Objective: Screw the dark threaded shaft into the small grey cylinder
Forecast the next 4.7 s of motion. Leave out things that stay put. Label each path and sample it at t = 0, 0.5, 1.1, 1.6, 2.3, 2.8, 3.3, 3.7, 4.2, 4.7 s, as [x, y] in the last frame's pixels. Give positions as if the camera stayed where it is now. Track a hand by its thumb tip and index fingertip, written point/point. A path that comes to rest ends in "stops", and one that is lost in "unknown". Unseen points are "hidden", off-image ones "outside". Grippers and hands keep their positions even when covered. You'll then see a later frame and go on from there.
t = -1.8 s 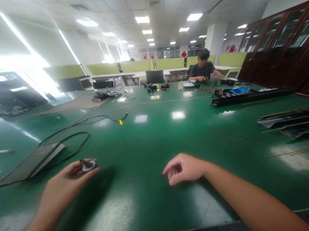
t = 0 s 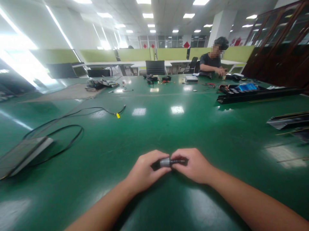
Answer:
grey cylinder with dark threaded shaft: [169, 162] [169, 161] [169, 161] [168, 162] [167, 161] [167, 161] [166, 159] [165, 158] [163, 157] [162, 156]
left hand: [169, 169]/[170, 159] [169, 167]/[170, 159] [169, 167]/[169, 159] [168, 167]/[168, 159] [167, 166]/[167, 157] [166, 166]/[167, 157] [165, 164]/[166, 156] [164, 163]/[165, 154] [163, 162]/[163, 153] [162, 161]/[162, 152]
right hand: [175, 165]/[170, 163] [173, 166]/[170, 164] [173, 166]/[170, 165] [173, 165]/[171, 164] [175, 165]/[172, 163] [173, 165]/[172, 163] [174, 163]/[173, 162] [175, 161]/[173, 161] [176, 160]/[174, 159] [176, 159]/[175, 159]

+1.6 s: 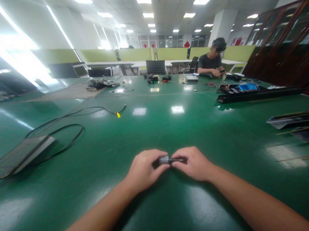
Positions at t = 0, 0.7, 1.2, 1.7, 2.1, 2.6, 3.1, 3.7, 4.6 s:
grey cylinder with dark threaded shaft: [168, 160] [167, 159] [167, 159] [166, 158] [165, 157] [163, 156] [162, 154] [162, 154] [147, 142]
left hand: [168, 166]/[168, 157] [167, 164]/[167, 156] [166, 165]/[167, 156] [165, 163]/[166, 154] [164, 162]/[165, 153] [163, 161]/[163, 152] [162, 160]/[163, 151] [161, 160]/[162, 150] [153, 146]/[149, 136]
right hand: [173, 164]/[171, 163] [175, 163]/[172, 162] [173, 163]/[172, 162] [174, 161]/[173, 161] [175, 160]/[173, 160] [176, 159]/[174, 158] [176, 158]/[175, 157] [177, 158]/[175, 157] [176, 156]/[175, 155]

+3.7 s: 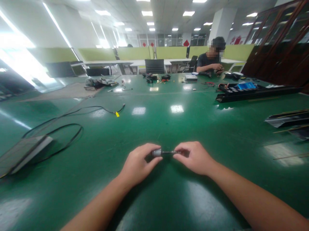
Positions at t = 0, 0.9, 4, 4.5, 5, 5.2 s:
grey cylinder with dark threaded shaft: [160, 153] [145, 141] hidden hidden hidden hidden
grey cylinder with dark threaded shaft: hidden hidden hidden hidden [96, 159] [158, 148]
left hand: [160, 158]/[161, 149] [152, 145]/[147, 136] unknown
right hand: [175, 156]/[174, 156] [175, 155]/[174, 154] [177, 204]/[163, 183] [177, 205]/[163, 184] [167, 178]/[163, 168] [168, 159]/[166, 151]

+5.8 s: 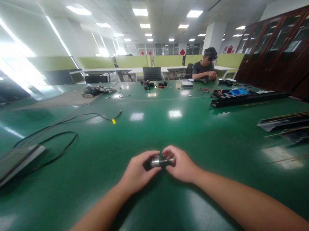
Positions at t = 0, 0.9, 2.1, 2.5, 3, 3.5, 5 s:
grey cylinder with dark threaded shaft: [159, 163] [160, 165] [159, 163] [159, 163] [158, 162] [157, 162] [154, 158]
left hand: [158, 167]/[160, 156] [161, 170]/[161, 163] [161, 168]/[161, 161] [161, 168]/[161, 160] [159, 167]/[160, 158] [159, 167]/[159, 159] [155, 164]/[155, 154]
right hand: [170, 167]/[163, 156] [165, 167]/[162, 165] [164, 167]/[163, 166] [164, 166]/[163, 165] [164, 165]/[164, 165] [165, 164]/[165, 164] [168, 160]/[168, 161]

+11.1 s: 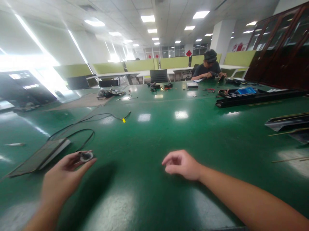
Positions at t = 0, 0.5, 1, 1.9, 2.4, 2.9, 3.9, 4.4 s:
right hand: [164, 173]/[163, 166] [172, 161]/[169, 148] [169, 166]/[165, 157] [166, 163]/[166, 163] [166, 162]/[166, 162] stops

